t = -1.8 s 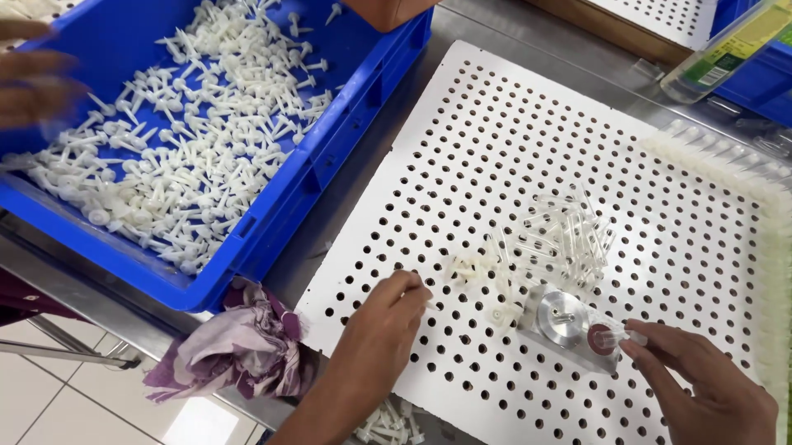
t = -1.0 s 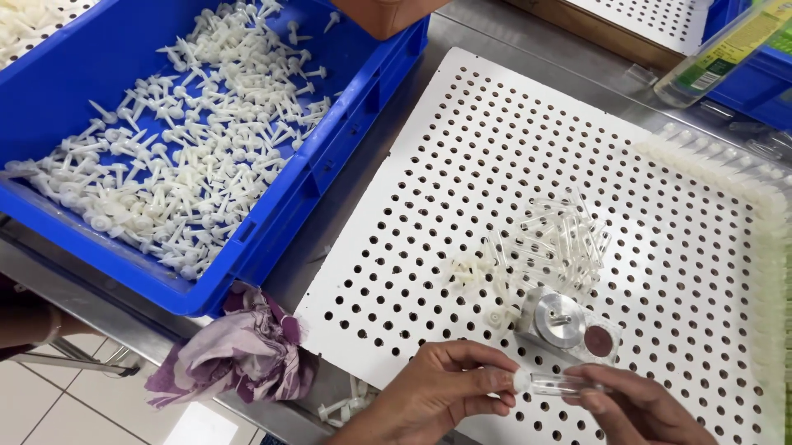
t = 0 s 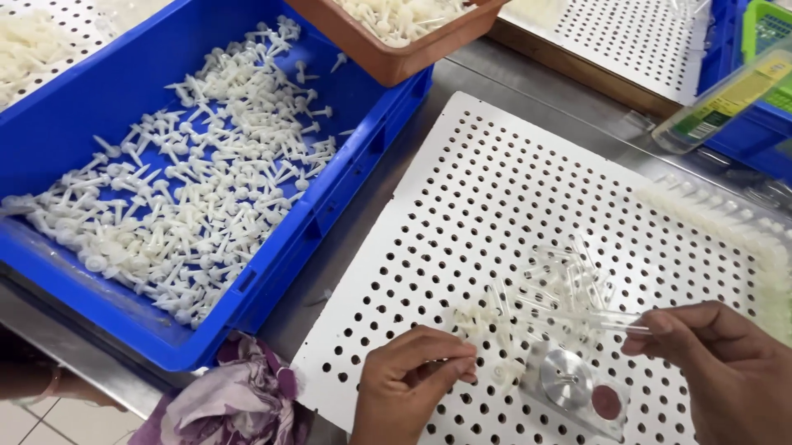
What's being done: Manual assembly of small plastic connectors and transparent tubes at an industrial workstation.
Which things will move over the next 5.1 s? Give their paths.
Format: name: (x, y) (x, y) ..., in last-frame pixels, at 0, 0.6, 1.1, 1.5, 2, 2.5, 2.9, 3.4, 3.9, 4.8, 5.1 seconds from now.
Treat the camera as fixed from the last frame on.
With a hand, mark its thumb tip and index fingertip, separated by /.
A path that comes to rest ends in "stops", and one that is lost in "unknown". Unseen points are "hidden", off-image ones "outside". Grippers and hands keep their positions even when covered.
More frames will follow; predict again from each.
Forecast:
clear plastic tube: (613, 324) (658, 311) (651, 176) hidden hidden hidden hidden hidden hidden hidden hidden
white plastic connector: (577, 319) (626, 312) (632, 193) hidden hidden hidden hidden hidden hidden hidden hidden
clear plastic tube: hidden hidden hidden hidden (554, 259) (633, 286) (642, 399) (629, 395) (598, 439) (682, 216) (638, 165)
white plastic connector: hidden hidden hidden hidden (468, 322) (491, 418) (476, 404) (462, 391) (527, 440) (652, 218) (619, 178)
left hand: (462, 361)/(470, 351) (470, 369)/(478, 355) (422, 347)/(423, 320) (454, 346)/(454, 312) (450, 340)/(471, 314) outside/(489, 414) (434, 412)/(448, 406) (458, 408)/(459, 397) (506, 434)/(518, 429) (489, 402)/(489, 356) (479, 395)/(486, 360)
right hand: (662, 317)/(654, 325) (689, 309)/(689, 304) (669, 177)/(670, 176) (654, 197)/(666, 175) (565, 260)/(557, 246) (640, 309)/(643, 276) (662, 412)/(663, 392) (643, 409)/(651, 390) outside/(624, 429) (686, 236)/(692, 222) (640, 171)/(649, 161)

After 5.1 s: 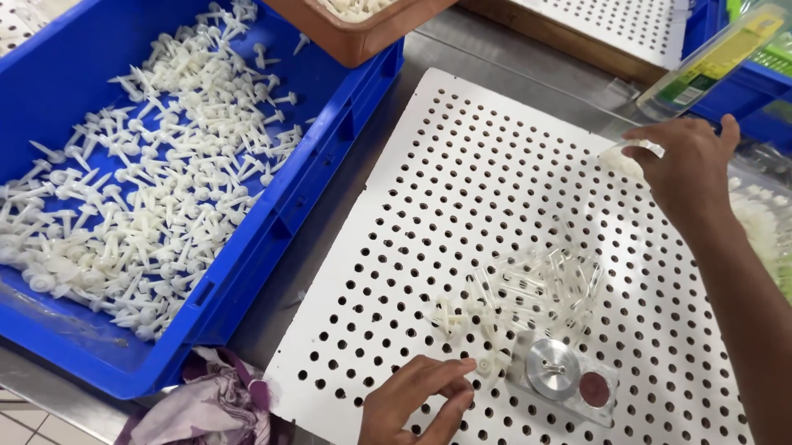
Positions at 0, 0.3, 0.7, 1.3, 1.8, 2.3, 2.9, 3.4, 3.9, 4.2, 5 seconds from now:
clear plastic tube: hidden (571, 237) (645, 278) (629, 412) outside outside outside outside outside outside (659, 425)
white plastic connector: hidden hidden (437, 321) (500, 406) outside outside (528, 438) (524, 439) outside outside (455, 413)
left hand: (461, 398)/(467, 361) (427, 375)/(427, 344) (421, 333)/(433, 306) (493, 417)/(501, 393) outside outside outside/(524, 428) (498, 432)/(516, 424) outside outside (463, 431)/(473, 414)
right hand: (626, 153)/(635, 142) (587, 227)/(597, 230) (644, 287)/(652, 266) (653, 420)/(649, 405) outside/(562, 444) outside/(552, 441) outside/(539, 437) (621, 444)/(624, 431) outside outside (666, 432)/(667, 416)

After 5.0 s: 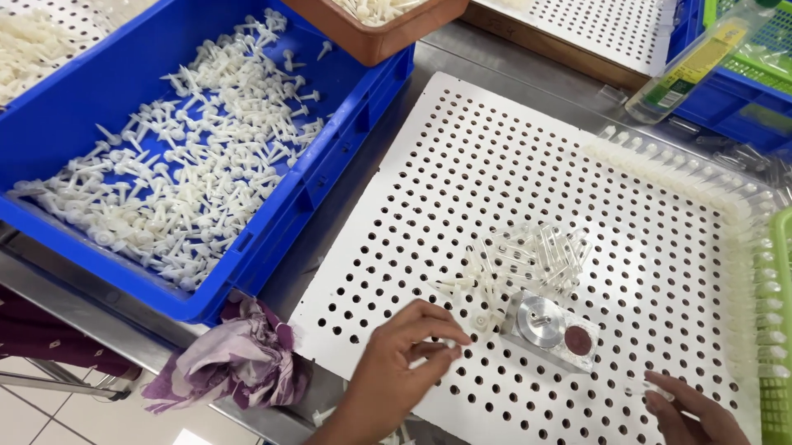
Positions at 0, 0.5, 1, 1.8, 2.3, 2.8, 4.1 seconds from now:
clear plastic tube: (646, 389) (590, 343) (589, 358) (532, 376) (526, 377) (622, 199) hidden
white plastic connector: (455, 345) (450, 332) (482, 347) (502, 370) (500, 370) (599, 201) hidden
left hand: (462, 358)/(470, 346) (454, 340)/(459, 333) (472, 346)/(477, 341) (488, 370)/(493, 360) (494, 372)/(497, 363) (448, 310)/(448, 277) (464, 333)/(466, 322)
right hand: (652, 395)/(654, 382) (605, 350)/(606, 333) (602, 365)/(602, 349) (567, 386)/(561, 378) (558, 393)/(557, 384) (636, 208)/(643, 200) (558, 251)/(562, 234)

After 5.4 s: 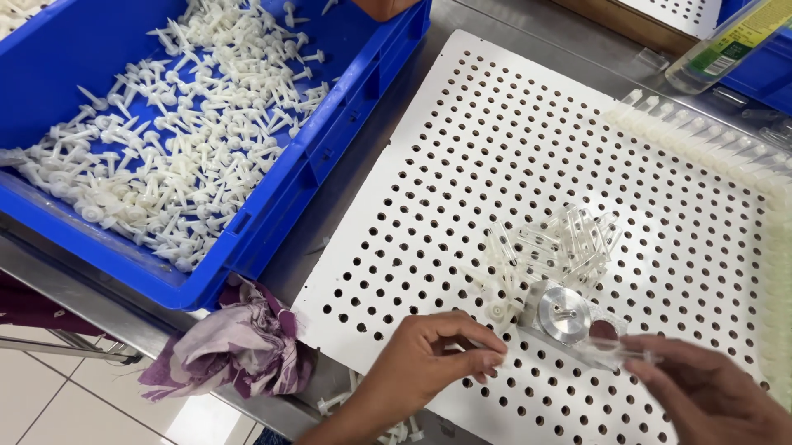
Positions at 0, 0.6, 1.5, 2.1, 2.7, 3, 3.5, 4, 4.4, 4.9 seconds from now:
metal jig block with red disc: (573, 324) (573, 324) (573, 324) (583, 331) (570, 349) (573, 355) (565, 354) stops
clear plastic tube: (619, 354) (550, 374) (619, 98) hidden hidden hidden hidden hidden hidden hidden
white plastic connector: (497, 360) (523, 368) (601, 117) hidden hidden hidden hidden hidden hidden hidden
white plastic connector: hidden hidden hidden hidden hidden (517, 257) (551, 419) (529, 385) hidden hidden
clear plastic tube: hidden hidden hidden hidden hidden hidden hidden hidden (602, 236) (634, 365)
left hand: (492, 358)/(497, 353) (514, 383)/(523, 371) (475, 324)/(475, 288) (456, 295)/(466, 267) (493, 259)/(506, 255) (509, 269)/(510, 262) (532, 419)/(547, 411) (510, 393)/(519, 380) (438, 352)/(437, 343) (429, 363)/(432, 356)
right hand: (638, 358)/(640, 347) (589, 375)/(577, 370) (634, 94)/(636, 94) (594, 385)/(601, 273) (579, 398)/(604, 311) (602, 378)/(620, 325) (565, 425)/(565, 406) (669, 392)/(668, 376) (619, 267)/(612, 243) (651, 364)/(662, 344)

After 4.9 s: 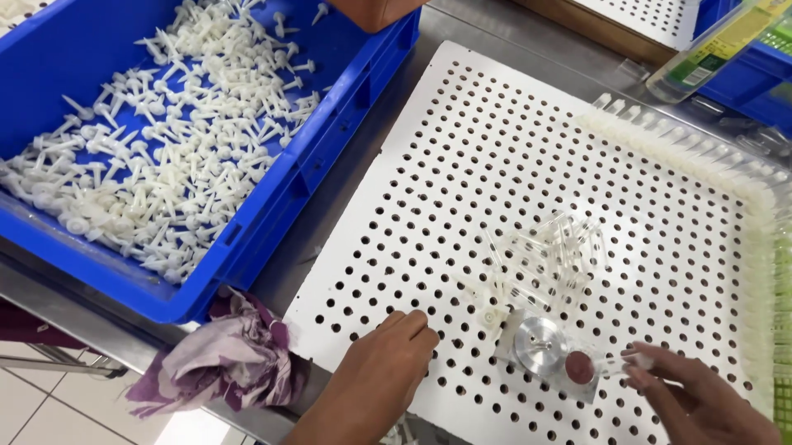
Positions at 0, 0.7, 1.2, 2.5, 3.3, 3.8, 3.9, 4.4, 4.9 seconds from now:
clear plastic tube: (619, 365) (602, 367) (553, 396) hidden hidden hidden hidden hidden hidden
clear plastic tube: hidden (672, 226) (672, 226) (715, 192) (670, 350) (601, 370) (598, 367) (573, 397) (548, 394)
left hand: (419, 366)/(422, 359) (443, 359)/(445, 350) (494, 386)/(505, 378) (442, 319)/(444, 285) (442, 325)/(458, 312) (436, 367)/(448, 361) (436, 368)/(447, 360) (496, 381)/(509, 372) (513, 398)/(517, 384)
right hand: (635, 363)/(645, 344) (615, 373)/(631, 358) (581, 408)/(582, 388) (683, 152)/(692, 143) (671, 351)/(674, 340) (616, 379)/(619, 357) (616, 382)/(616, 355) (608, 406)/(605, 381) (579, 388)/(571, 384)

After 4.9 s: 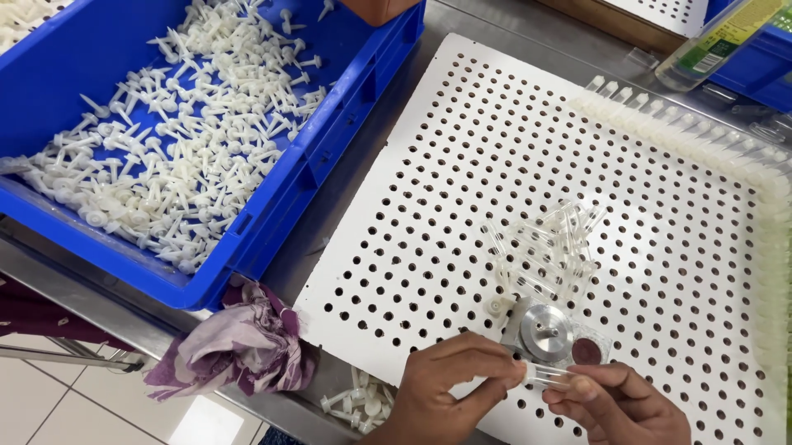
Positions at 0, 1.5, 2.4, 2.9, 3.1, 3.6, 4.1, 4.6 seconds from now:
clear plastic tube: hidden (585, 228) (667, 323) (611, 356) (611, 354) (572, 377) (553, 369) (602, 100)
white plastic connector: hidden (509, 288) hidden hidden hidden (528, 374) (530, 368) (578, 107)
left hand: (516, 383)/(519, 368) (478, 327)/(494, 314) (427, 330)/(447, 309) (426, 321)/(444, 303) (442, 319)/(450, 300) (505, 365)/(519, 359) (514, 381)/(523, 366) (464, 322)/(466, 289)
right hand: (585, 377)/(576, 373) (596, 245)/(592, 222) (668, 336)/(679, 317) (625, 370)/(628, 350) (619, 366)/(624, 347) (603, 385)/(602, 362) (591, 365)/(575, 375) (597, 117)/(604, 103)

